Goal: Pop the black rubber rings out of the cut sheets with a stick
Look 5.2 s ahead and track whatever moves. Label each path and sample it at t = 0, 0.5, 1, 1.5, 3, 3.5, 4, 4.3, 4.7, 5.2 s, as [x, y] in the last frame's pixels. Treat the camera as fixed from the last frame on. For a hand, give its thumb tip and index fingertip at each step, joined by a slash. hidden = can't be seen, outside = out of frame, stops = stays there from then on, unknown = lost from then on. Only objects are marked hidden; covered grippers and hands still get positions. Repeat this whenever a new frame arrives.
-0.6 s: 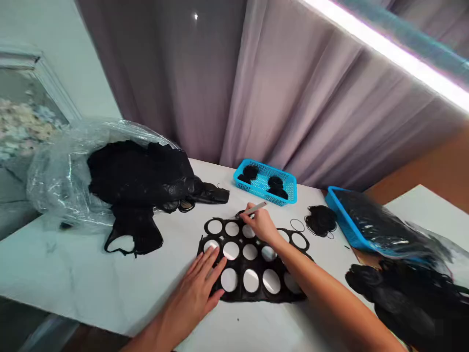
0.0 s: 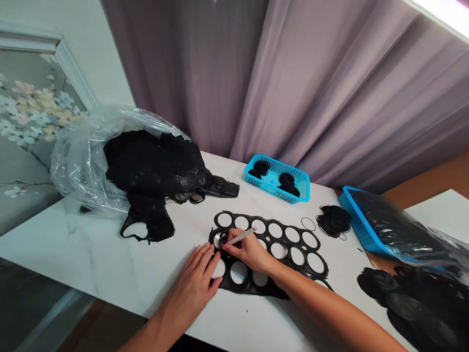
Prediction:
white stick tool: [240, 237] [236, 252] [271, 211] [299, 246] [313, 281] [337, 290] [314, 256] [318, 258] [288, 273] [280, 296]
bunch of black rubber rings: [224, 239] [235, 233] [248, 226] [271, 255] [280, 281] [317, 283] hidden hidden hidden [276, 267]
left hand: [219, 274]/[222, 254] [218, 272]/[222, 254] [233, 247]/[231, 216] [272, 260]/[274, 226] [279, 268]/[285, 239] [264, 284]/[275, 277] [264, 275]/[274, 252] [260, 274]/[271, 243] [243, 299]/[257, 282] [245, 304]/[258, 283]
right hand: [224, 246]/[232, 249] [229, 235]/[229, 238] [249, 223]/[260, 225] [285, 252]/[288, 253] [308, 307]/[299, 298] [327, 291]/[324, 295] [291, 252]/[297, 262] [291, 256]/[295, 264] [267, 277]/[274, 283] [262, 283]/[263, 286]

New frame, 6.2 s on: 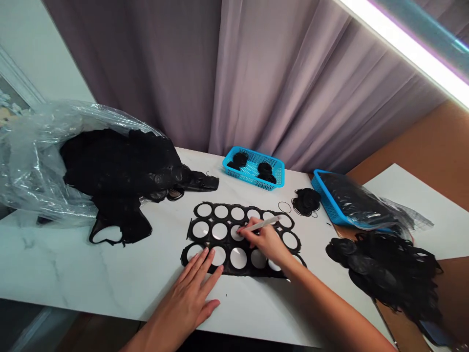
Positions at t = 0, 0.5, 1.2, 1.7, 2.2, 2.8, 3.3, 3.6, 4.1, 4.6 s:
white stick tool: [261, 224] [238, 258] [255, 210] [220, 239] [216, 258] [219, 257] [267, 213] [284, 220] [286, 224] [282, 234]
bunch of black rubber rings: hidden hidden [250, 202] [195, 254] [191, 259] [218, 241] [244, 224] [261, 226] [267, 225] [267, 237]
left hand: [217, 294]/[226, 268] [210, 299]/[218, 272] [207, 298]/[218, 273] [191, 298]/[196, 273] [189, 300]/[195, 275] [187, 299]/[195, 275] [223, 243]/[222, 211] [258, 235]/[261, 210] [260, 234]/[263, 211] [255, 258]/[271, 221]
right hand: [242, 229]/[249, 234] [220, 266]/[230, 271] [244, 207]/[246, 213] [198, 250]/[209, 251] [197, 269]/[205, 271] [211, 242]/[209, 248] [247, 220]/[255, 223] [266, 223]/[270, 228] [272, 226]/[274, 229] [269, 243]/[266, 242]

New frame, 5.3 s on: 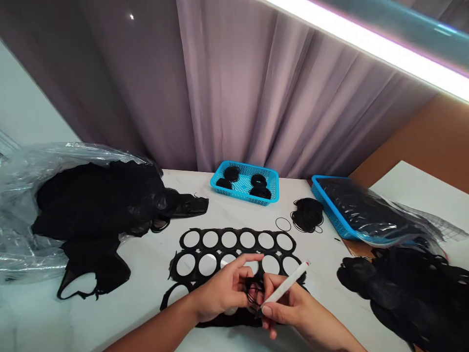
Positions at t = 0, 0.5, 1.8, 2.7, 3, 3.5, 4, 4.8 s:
white stick tool: [286, 285] [289, 263] [312, 251] [308, 238] [306, 237] [314, 242] [325, 263] [319, 269]
black rubber sheet with round holes: [236, 271] [236, 271] [236, 271] [236, 271] [236, 271] [234, 259] [235, 264] [235, 264]
bunch of black rubber rings: [254, 292] [256, 264] [232, 170] stops
left hand: [259, 307]/[264, 258] [244, 262]/[246, 231] [233, 182]/[233, 177] [276, 262]/[286, 245] [278, 263]/[288, 247] [276, 262]/[285, 247] [277, 287]/[291, 273] [275, 287]/[292, 273]
right hand: [264, 308]/[271, 306] [274, 270]/[279, 272] [288, 248]/[289, 259] [289, 238]/[294, 244] [289, 238]/[295, 244] [307, 232]/[302, 230] [300, 263]/[305, 269] [297, 269]/[302, 275]

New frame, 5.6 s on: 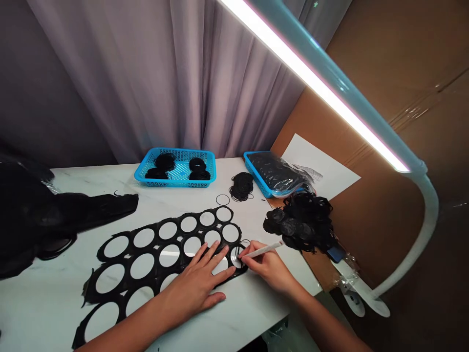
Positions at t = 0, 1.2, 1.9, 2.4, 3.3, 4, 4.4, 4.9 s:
white stick tool: [262, 250] [262, 265] [288, 228] [243, 265] [241, 303] [230, 237] [231, 240] [238, 231]
loose bunch of thin black rings: [244, 247] [240, 254] [266, 221] [220, 267] [219, 266] [212, 241] [212, 243] [224, 221]
left hand: [221, 293]/[236, 270] [220, 293]/[238, 273] [222, 295]/[238, 274] [203, 313]/[218, 284] [201, 311]/[219, 286] [204, 283]/[212, 255] stops
right hand: [242, 256]/[246, 260] [243, 268]/[251, 274] [269, 222]/[269, 228] [223, 274]/[232, 278] [221, 283]/[219, 287] [214, 243]/[218, 248] [214, 249]/[222, 252] [231, 226]/[228, 228]

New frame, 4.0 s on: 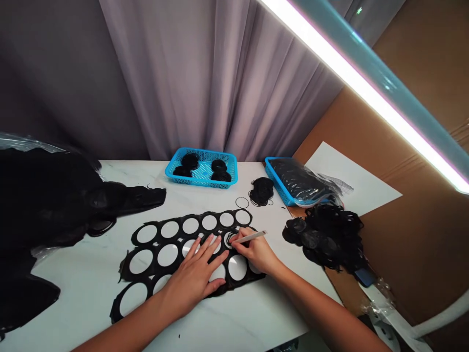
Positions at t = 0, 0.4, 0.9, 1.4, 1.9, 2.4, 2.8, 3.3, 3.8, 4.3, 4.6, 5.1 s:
white stick tool: [249, 238] [251, 241] [257, 234] [244, 219] [243, 219] [246, 218] [271, 186] [270, 198] [245, 218] stops
loose bunch of thin black rings: [232, 239] [233, 242] [245, 222] [230, 219] [231, 219] [236, 208] [244, 198] [248, 198] stops
left hand: [222, 278]/[231, 252] [222, 277]/[231, 253] [222, 277]/[231, 254] [224, 256]/[227, 234] [222, 255]/[227, 233] [222, 254]/[226, 233] [220, 253]/[226, 233] [221, 248]/[224, 226] [219, 223]/[221, 226] stops
right hand: [234, 242]/[237, 246] [234, 247]/[241, 252] [250, 227]/[247, 228] [228, 223]/[233, 227] [228, 226]/[234, 228] [240, 211]/[238, 213] [252, 189]/[259, 194] [254, 196]/[259, 201] [229, 223]/[236, 225] stops

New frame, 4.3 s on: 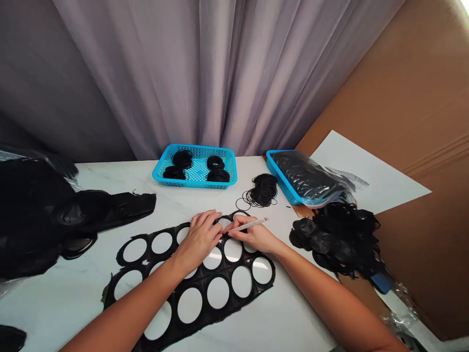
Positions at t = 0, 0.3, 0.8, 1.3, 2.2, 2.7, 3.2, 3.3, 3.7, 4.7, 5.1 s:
white stick tool: [247, 226] [247, 226] [248, 226] [251, 227] [222, 244] [266, 197] [228, 251] [228, 252] [228, 254] [241, 285] [244, 300]
left hand: [218, 231]/[222, 235] [219, 231]/[222, 234] [218, 231]/[221, 235] [202, 251]/[207, 239] [201, 273]/[207, 251] [195, 268]/[201, 246] [199, 302]/[211, 279] [199, 302]/[211, 279] [199, 303]/[212, 278] [201, 348]/[216, 317] [200, 347]/[216, 319]
right hand: [229, 233]/[238, 234] [228, 233]/[238, 235] [228, 233]/[238, 235] [229, 227]/[235, 233] [214, 230]/[214, 233] [251, 196]/[255, 202] [208, 269]/[216, 266] [209, 269]/[216, 268] [208, 269]/[216, 270] [218, 298]/[230, 303] [220, 310]/[230, 318]

